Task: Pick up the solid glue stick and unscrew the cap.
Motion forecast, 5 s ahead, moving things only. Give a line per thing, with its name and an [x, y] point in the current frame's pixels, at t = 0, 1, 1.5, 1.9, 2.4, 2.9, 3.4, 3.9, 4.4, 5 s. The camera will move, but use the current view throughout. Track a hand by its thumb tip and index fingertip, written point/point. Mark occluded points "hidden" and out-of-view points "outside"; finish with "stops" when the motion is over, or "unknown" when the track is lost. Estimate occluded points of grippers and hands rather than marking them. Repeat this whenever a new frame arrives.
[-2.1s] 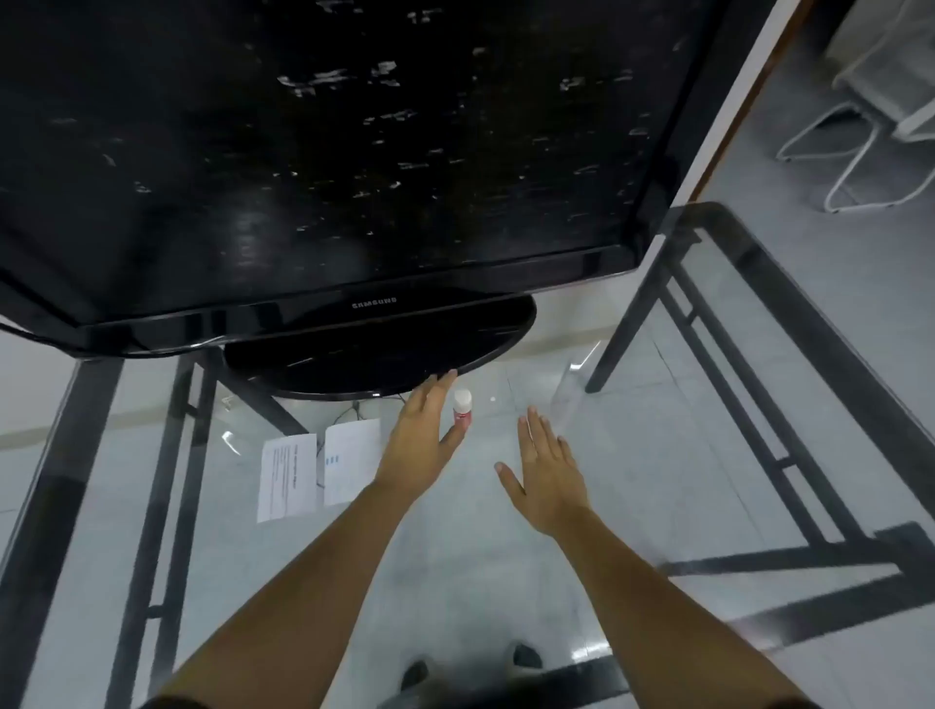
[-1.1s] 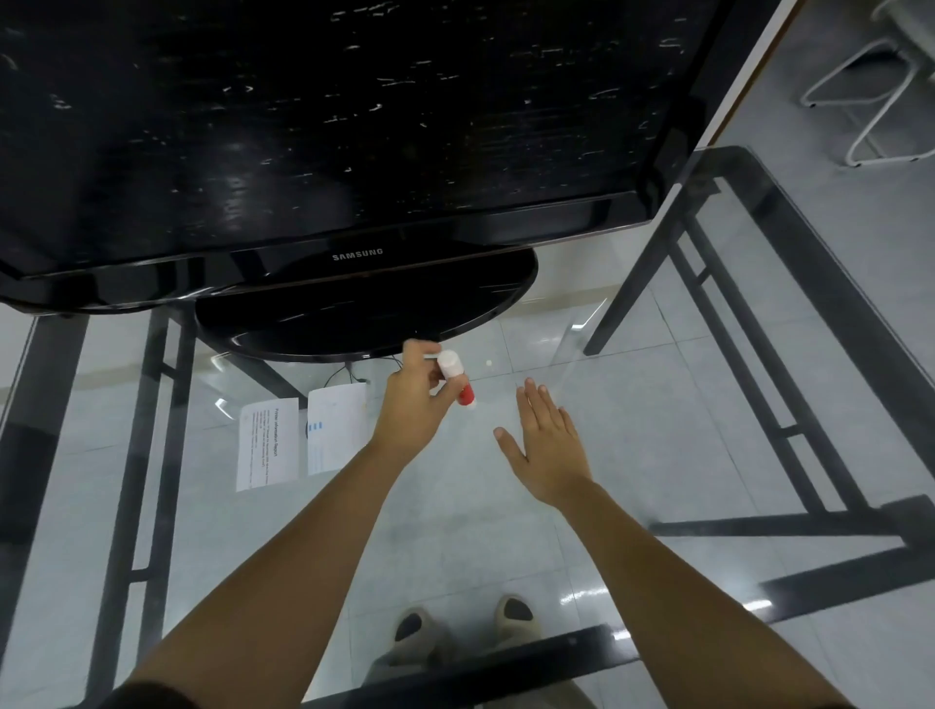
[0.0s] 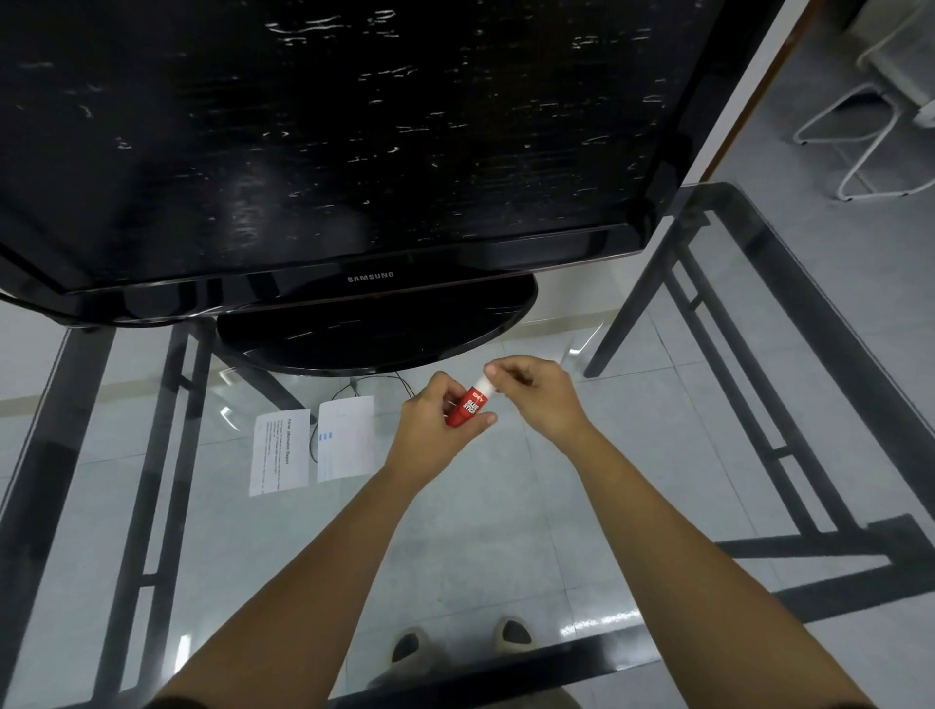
red glue stick: [469, 405] [430, 389] [420, 381] [413, 371] [423, 369] [420, 350] [427, 339] [422, 336] [421, 329] [422, 325]
left hand: [493, 412]/[465, 398] [440, 397]/[423, 386] [430, 391]/[413, 380] [426, 385]/[393, 383] [423, 403]/[402, 381] [418, 389]/[390, 381] [389, 367]/[404, 368] [383, 367]/[397, 359] [389, 365]/[385, 348] [396, 367]/[380, 343]
right hand: [488, 367]/[484, 368] [485, 381]/[493, 347] [494, 374]/[506, 335] [468, 339]/[460, 339] [436, 336]/[430, 350] [428, 324]/[418, 345] [433, 311]/[421, 334] [424, 310]/[415, 330] [423, 310]/[416, 326] [425, 305]/[414, 317]

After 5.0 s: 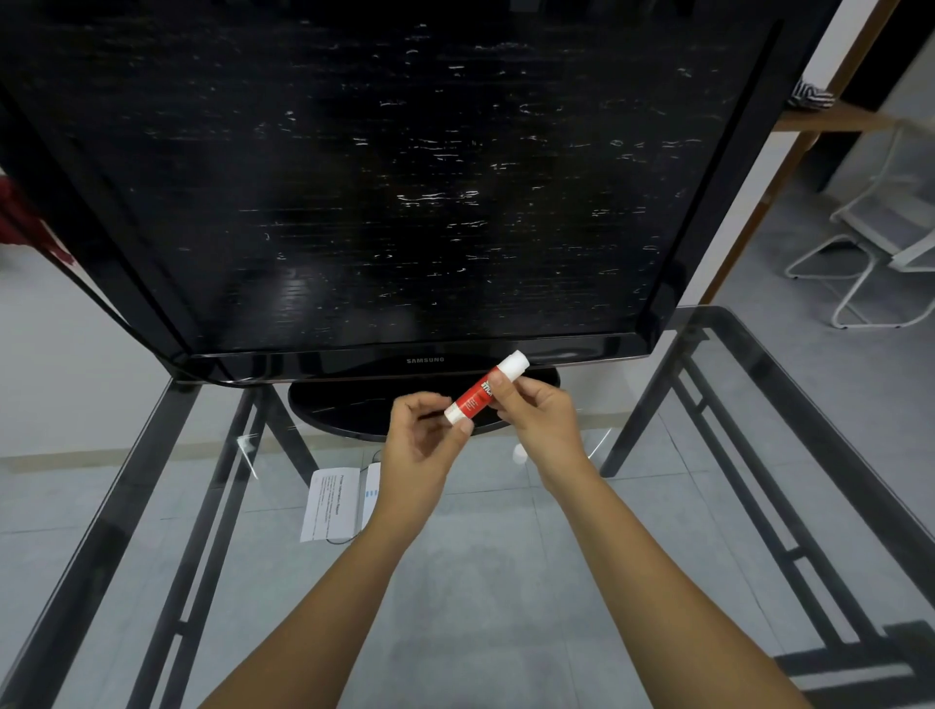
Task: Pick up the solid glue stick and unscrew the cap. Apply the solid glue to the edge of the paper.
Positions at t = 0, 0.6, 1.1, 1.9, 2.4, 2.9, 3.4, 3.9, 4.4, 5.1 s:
red glue stick: [485, 389] [483, 394] [400, 404] [314, 458] [386, 500] [407, 533] [406, 535] [425, 544] [424, 535] [427, 514]
paper slip with blue marks: [373, 490] [373, 490] [376, 493] [382, 497] [435, 530] [456, 537] stops
left hand: [462, 420]/[450, 402] [470, 432]/[452, 407] [389, 441]/[377, 423] [301, 496]/[290, 485] [370, 532]/[364, 519] [391, 553]/[387, 548] [391, 537]/[392, 528] [439, 555]/[432, 535] [440, 553]/[433, 535] [437, 521]/[430, 509]
right hand: [491, 374]/[480, 383] [482, 377]/[475, 388] [427, 405]/[420, 397] [388, 523]/[391, 484] [441, 560]/[442, 517] [473, 556]/[464, 529] [474, 558]/[474, 522] stops

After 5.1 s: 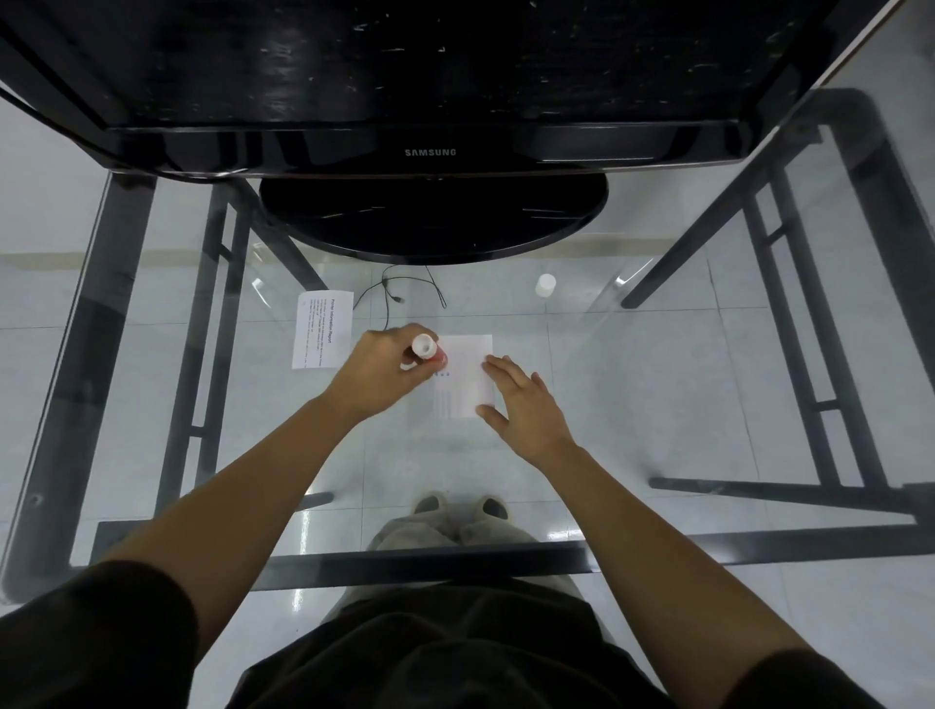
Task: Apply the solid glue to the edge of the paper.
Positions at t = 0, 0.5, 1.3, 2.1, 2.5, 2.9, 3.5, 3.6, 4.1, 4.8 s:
red glue stick: [430, 351] [435, 338] [453, 339] [464, 342] [472, 341] [481, 338] [473, 328] [471, 328] [465, 336] [460, 385]
left hand: [441, 360]/[433, 345] [447, 346]/[440, 334] [463, 347]/[455, 337] [477, 353]/[470, 340] [482, 354]/[479, 338] [488, 351]/[485, 336] [482, 342]/[476, 328] [483, 339]/[474, 327] [477, 348]/[469, 337] [472, 397]/[467, 386]
right hand: [480, 401]/[487, 359] [480, 401]/[487, 358] [478, 402]/[485, 360] [490, 421]/[482, 379] [491, 425]/[483, 384] [488, 425]/[482, 382] [489, 430]/[484, 389] [488, 429]/[484, 388] [487, 433]/[484, 393] [489, 443]/[486, 399]

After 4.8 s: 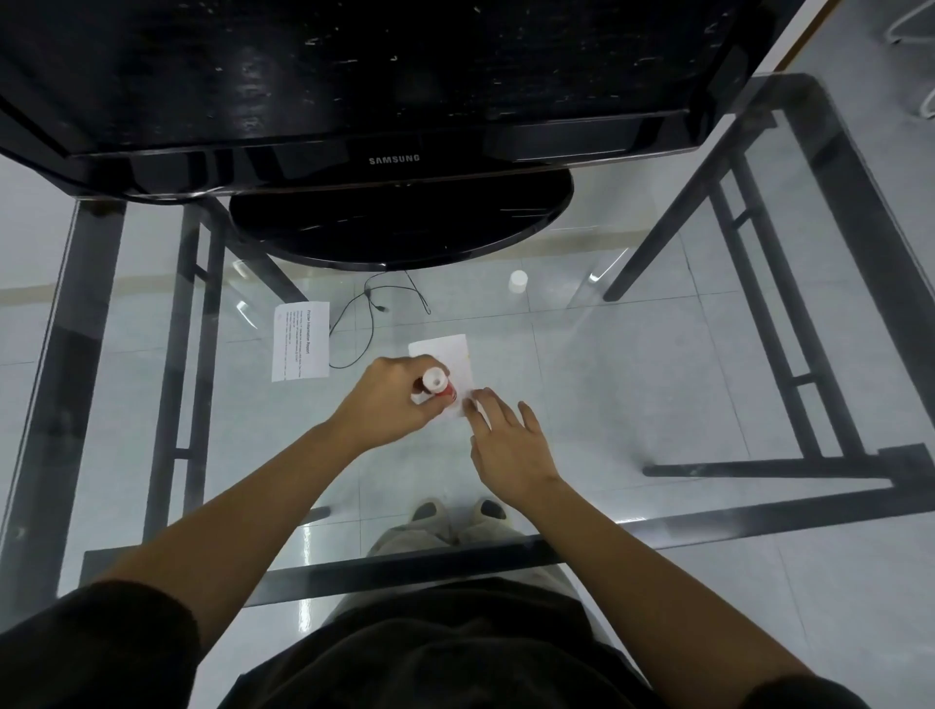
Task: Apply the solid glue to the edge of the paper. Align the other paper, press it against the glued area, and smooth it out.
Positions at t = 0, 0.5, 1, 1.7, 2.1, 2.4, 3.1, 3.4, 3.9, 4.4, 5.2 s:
red glue stick: [438, 384] [432, 386] [446, 393] [457, 345] [423, 335] [431, 338] [487, 260] [493, 267] stops
paper slip with blue marks: [447, 368] [447, 368] [447, 368] [447, 368] [447, 368] [447, 368] [447, 368] [447, 368] [447, 368] [439, 378] [495, 364]
paper slip with black printed text: [301, 341] [301, 341] [301, 341] [301, 341] [301, 341] [301, 341] [301, 341] [301, 341] [301, 341] [347, 363] [427, 357]
left hand: [450, 395]/[445, 385] [447, 400]/[441, 386] [457, 405]/[453, 394] [466, 357]/[458, 345] [431, 341]/[422, 338] [427, 339]/[414, 347] [495, 282]/[485, 260] [498, 286]/[489, 259] [391, 335]/[380, 298] [356, 402]/[349, 376] [418, 379]/[418, 349]
right hand: [473, 440]/[467, 398] [475, 445]/[471, 402] [475, 449]/[471, 406] [477, 446]/[471, 404] [475, 439]/[471, 403] [491, 391]/[498, 356] [519, 345]/[547, 309] [518, 344]/[546, 308] [505, 354]/[536, 319] [440, 392]/[475, 355] [502, 371]/[518, 348]

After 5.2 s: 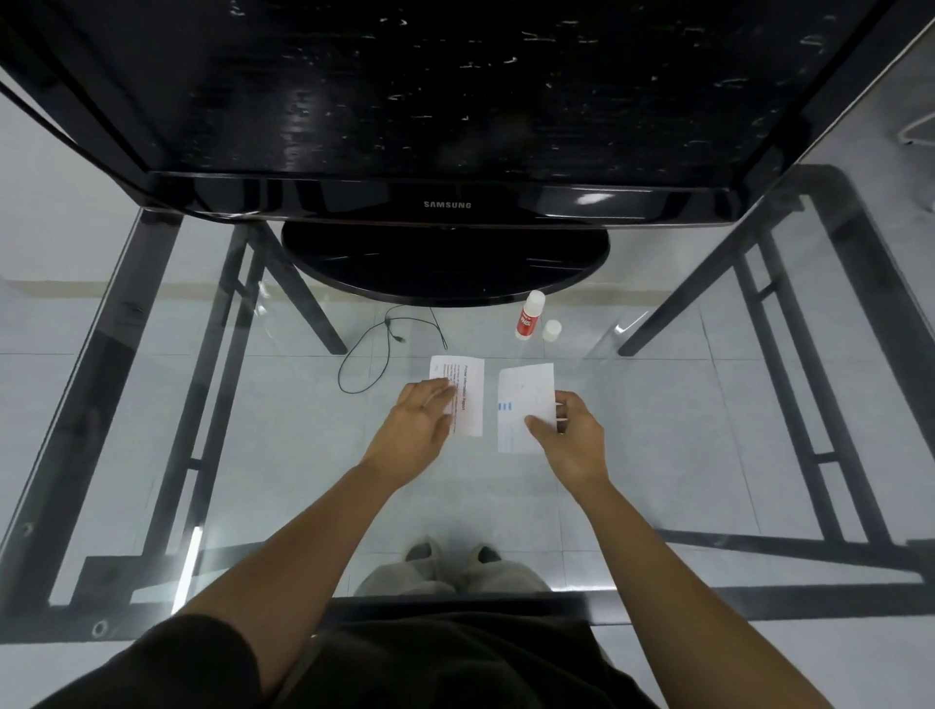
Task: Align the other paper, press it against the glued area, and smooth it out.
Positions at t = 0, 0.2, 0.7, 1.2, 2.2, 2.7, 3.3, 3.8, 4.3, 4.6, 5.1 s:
paper slip with blue marks: [526, 409] [530, 397] [522, 385] [506, 379] [460, 400] [454, 386] stops
left hand: [445, 415]/[448, 386] [436, 416]/[436, 382] [439, 413]/[436, 380] [444, 348]/[448, 360] [435, 385]/[436, 381] [428, 371]/[426, 364] [429, 369]/[424, 367] [431, 368]/[426, 366] [433, 369]/[426, 353] [430, 390]/[429, 360] [441, 397]/[432, 357]
right hand: [531, 417]/[548, 396] [536, 405]/[541, 390] [524, 393]/[529, 373] [509, 392]/[507, 357] [486, 379]/[500, 368] [478, 372]/[483, 367] [483, 368]/[486, 365] [481, 367]/[485, 364] [471, 394]/[479, 365] [473, 405]/[467, 362] [465, 403]/[470, 362]

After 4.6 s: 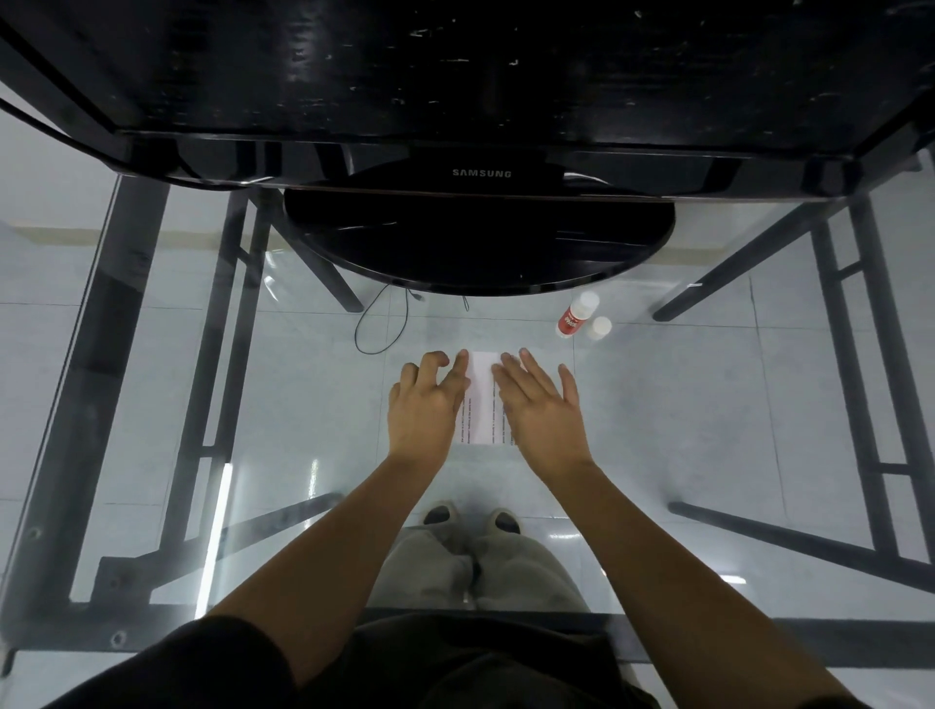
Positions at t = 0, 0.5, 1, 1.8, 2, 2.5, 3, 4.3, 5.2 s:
left hand: [455, 393]/[454, 358] [468, 406]/[458, 356] [451, 465]/[470, 416] [447, 448]/[478, 405] [453, 405]/[474, 361] [470, 411]/[458, 364] stops
right hand: [503, 410]/[498, 361] [495, 413]/[502, 363] [494, 413]/[505, 361] [495, 414]/[504, 362] [493, 415]/[503, 362] [496, 412]/[505, 361] [490, 443]/[499, 389] [492, 475]/[491, 421] [524, 463]/[512, 416]

